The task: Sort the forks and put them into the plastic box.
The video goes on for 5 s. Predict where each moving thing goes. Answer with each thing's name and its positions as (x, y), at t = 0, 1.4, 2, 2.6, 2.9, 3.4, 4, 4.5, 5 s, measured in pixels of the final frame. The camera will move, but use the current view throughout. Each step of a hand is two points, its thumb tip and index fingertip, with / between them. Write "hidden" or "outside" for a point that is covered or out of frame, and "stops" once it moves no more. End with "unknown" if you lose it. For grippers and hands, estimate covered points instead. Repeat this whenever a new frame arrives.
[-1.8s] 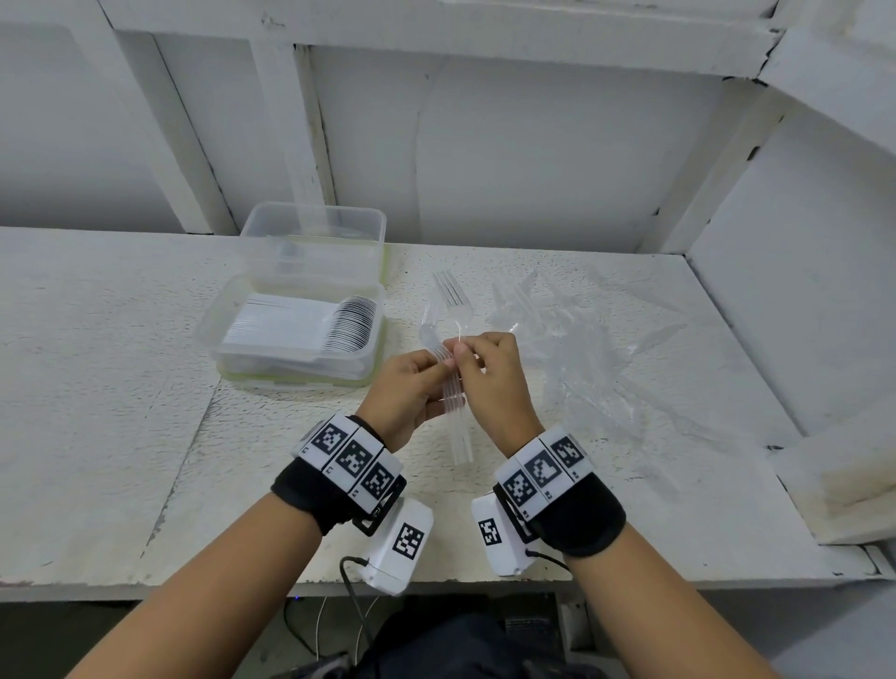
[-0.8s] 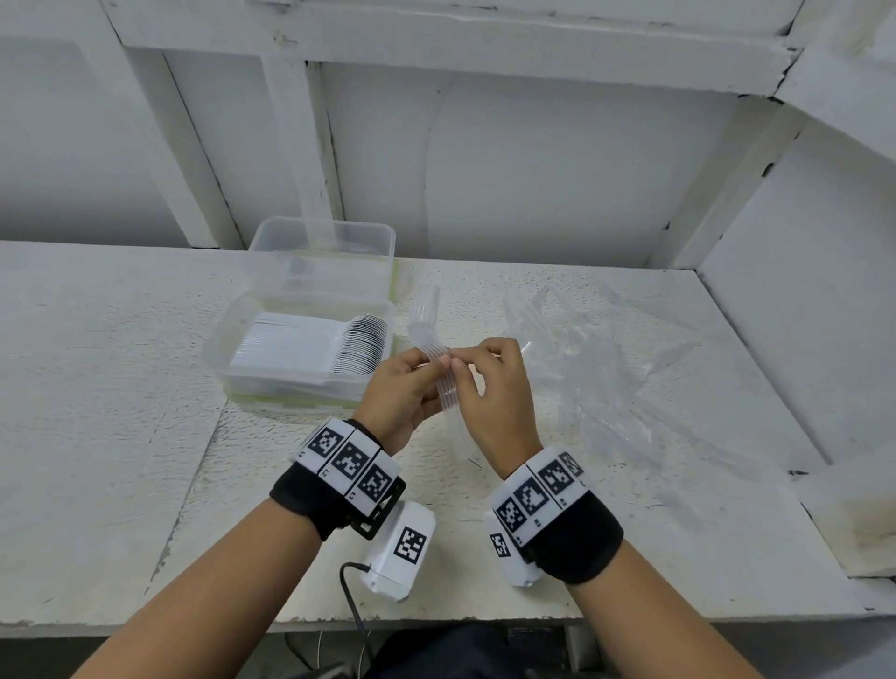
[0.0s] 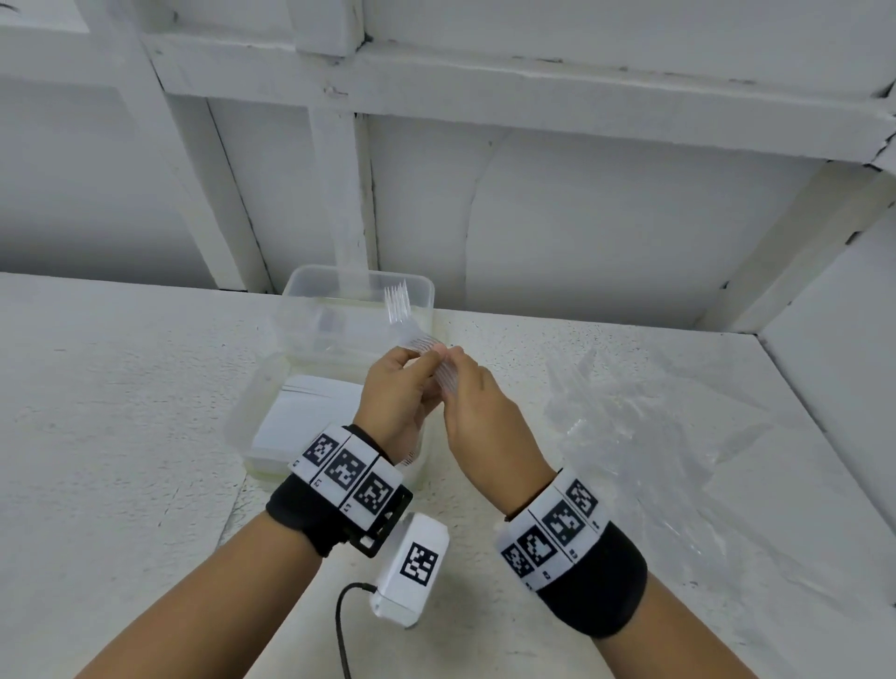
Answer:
bunch of clear plastic forks: (431, 356) (342, 323) (358, 320) hidden hidden hidden hidden hidden hidden
left hand: (442, 347)/(447, 353) (292, 296)/(294, 296) (291, 259)/(297, 266) (587, 343)/(583, 351) (588, 376)/(601, 371) (573, 404)/(582, 401) (534, 451)/(535, 440) (489, 469)/(490, 475) (460, 485)/(466, 480)
right hand: (443, 386)/(450, 338) (384, 309)/(380, 314) (422, 291)/(425, 303) (707, 400)/(689, 396) (756, 409)/(742, 388) (719, 408)/(714, 391) (705, 445)/(688, 441) (750, 429)/(744, 418) (691, 468)/(686, 477)

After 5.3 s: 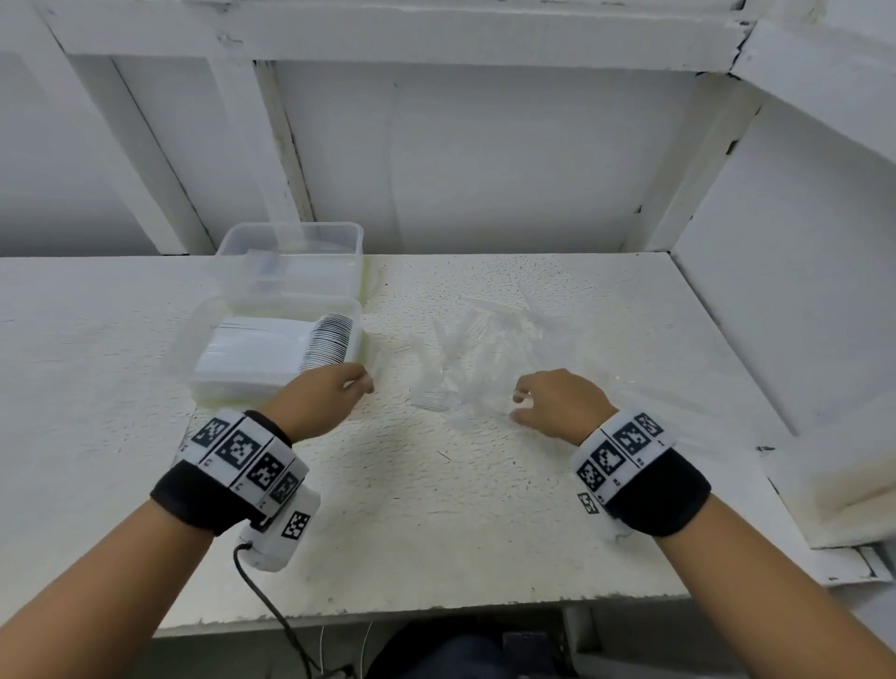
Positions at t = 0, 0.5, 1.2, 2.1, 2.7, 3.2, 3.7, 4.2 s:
bunch of clear plastic forks: (378, 381) (400, 388) (419, 388) (333, 342) (380, 355) (437, 346) (423, 362) (419, 391)
small bunch of clear plastic forks: hidden (522, 388) (547, 387) (456, 395) (514, 364) (562, 367) (547, 349) (519, 345)
left hand: (371, 372)/(374, 390) (399, 375)/(405, 379) (420, 384)/(415, 389) (335, 330)/(367, 343) (397, 330)/(385, 335) (437, 359)/(432, 358) (449, 367)/(442, 371) (453, 403)/(441, 406)
right hand: (514, 407)/(517, 397) (529, 385)/(532, 401) (550, 378)/(553, 398) (455, 407)/(450, 396) (504, 364)/(504, 378) (549, 357)/(539, 365) (521, 338)/(526, 352) (486, 331)/(485, 334)

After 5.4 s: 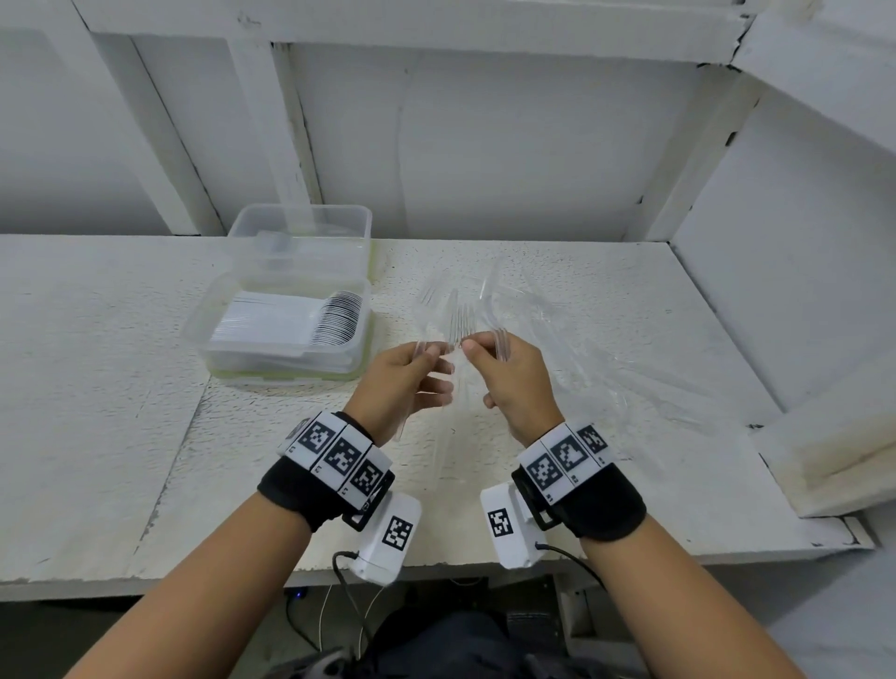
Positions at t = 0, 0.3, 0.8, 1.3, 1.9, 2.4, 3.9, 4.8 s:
bunch of clear plastic forks: (426, 357) (440, 376) (441, 379) (433, 353) (444, 353) (442, 360) (439, 375) (402, 351)
small bunch of clear plastic forks: (497, 339) (517, 326) (507, 335) (507, 326) (462, 325) (456, 330) hidden hidden
left hand: (436, 345)/(455, 348) (439, 350)/(470, 367) (451, 349)/(477, 381) (442, 338)/(463, 354) (453, 336)/(473, 336) (453, 344)/(472, 349) (445, 355)/(456, 354) (419, 345)/(434, 355)
right hand: (466, 337)/(462, 343) (481, 317)/(480, 319) (469, 326)/(477, 320) (498, 322)/(493, 315) (461, 326)/(453, 320) (457, 331)/(442, 324) (472, 339)/(462, 313) (446, 324)/(436, 307)

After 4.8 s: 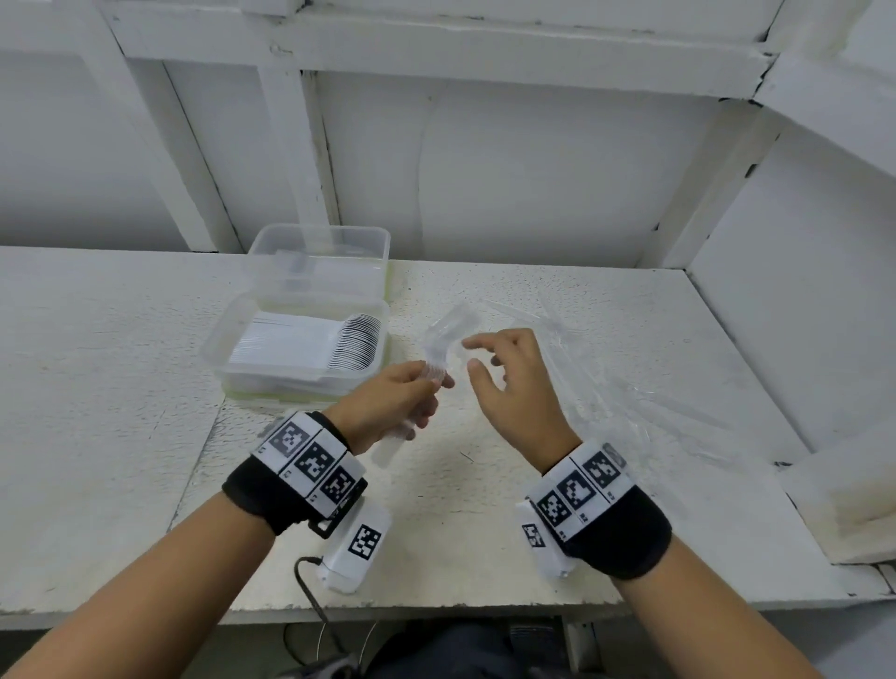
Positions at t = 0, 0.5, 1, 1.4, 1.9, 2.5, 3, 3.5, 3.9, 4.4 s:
bunch of clear plastic forks: (424, 381) (399, 360) (336, 234) (296, 249) (296, 262) (309, 263) hidden hidden hidden hidden
bunch of clear plastic forks: hidden hidden hidden hidden hidden hidden hidden hidden (460, 388) (426, 415)
left hand: (441, 375)/(456, 385) (389, 375)/(397, 343) (299, 204)/(300, 205) (252, 237)/(249, 253) (250, 251)/(253, 260) (245, 241)/(244, 251) (369, 232)/(381, 238) (466, 397)/(475, 388) (453, 408)/(453, 413) (405, 414)/(415, 415)
right hand: (470, 355)/(460, 336) (419, 357)/(408, 338) (391, 250)/(381, 240) (343, 250)/(333, 252) (337, 276)/(334, 271) (336, 256)/(334, 259) (440, 267)/(433, 266) (532, 344)/(522, 344) (503, 364)/(490, 365) (464, 341)/(463, 345)

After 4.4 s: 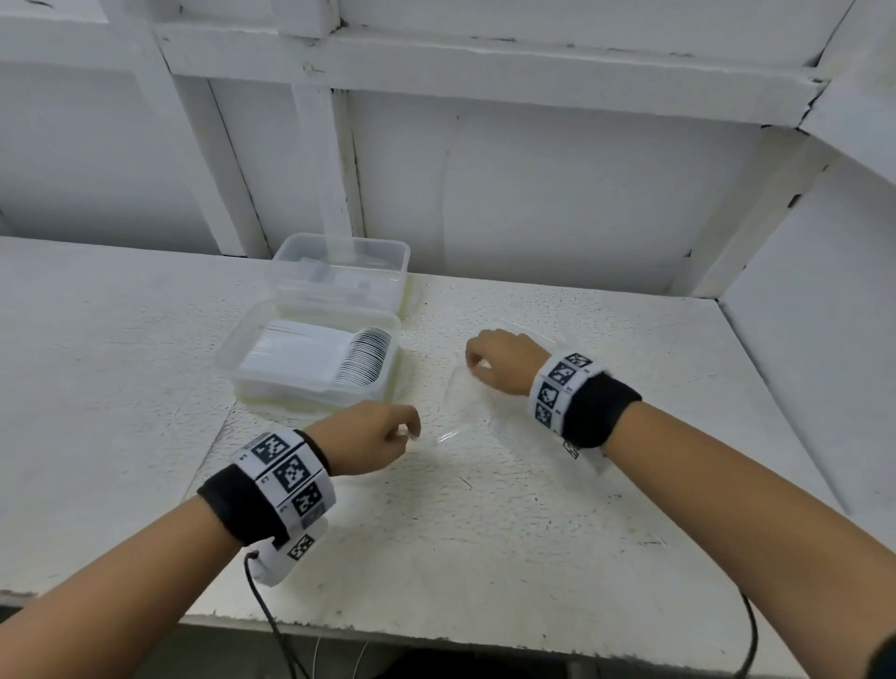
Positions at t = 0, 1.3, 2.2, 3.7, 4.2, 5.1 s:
bunch of clear plastic forks: (426, 435) (423, 400) (548, 328) (430, 380) (435, 367) (447, 379)
small bunch of clear plastic forks: (473, 367) (508, 375) (644, 336) (533, 335) (543, 280) (500, 330)
left hand: (404, 433)/(416, 434) (417, 405)/(416, 419) (543, 335)/(553, 322) (441, 385)/(435, 394) (440, 370)/(453, 370) (451, 379)/(459, 387)
right hand: (472, 361)/(471, 366) (504, 374)/(521, 379) (637, 335)/(636, 342) (533, 332)/(551, 355) (539, 291)/(539, 308) (473, 332)/(488, 356)

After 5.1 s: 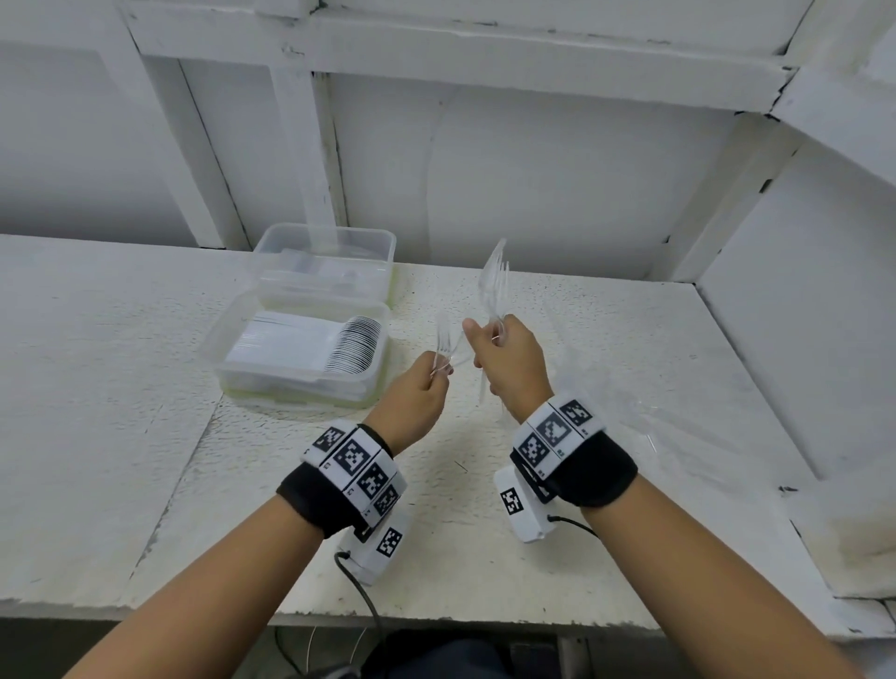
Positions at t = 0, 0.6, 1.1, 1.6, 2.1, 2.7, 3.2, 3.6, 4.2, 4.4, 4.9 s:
bunch of clear plastic forks: (441, 364) (444, 357) (445, 388) (440, 389) (446, 393) (444, 391) (448, 397) (441, 400) (446, 397) (447, 400) (454, 407)
small bunch of clear plastic forks: (493, 314) (493, 317) (479, 315) (474, 313) (475, 315) (483, 316) (477, 317) (480, 322) (485, 325) (491, 327) (506, 322)
left hand: (445, 364)/(453, 372) (447, 336)/(453, 371) (451, 352)/(460, 377) (448, 352)/(465, 370) (449, 360)/(474, 373) (436, 367)/(463, 375) (452, 371)/(473, 384) (450, 370)/(471, 389) (463, 376)/(474, 391) (459, 368)/(476, 386) (455, 380)/(470, 383)
right hand: (466, 316)/(482, 340) (467, 331)/(475, 343) (452, 329)/(466, 349) (454, 327)/(467, 340) (457, 332)/(462, 343) (463, 332)/(466, 333) (457, 331)/(471, 351) (461, 333)/(464, 347) (463, 325)/(465, 345) (465, 328)/(472, 344) (474, 326)/(490, 340)

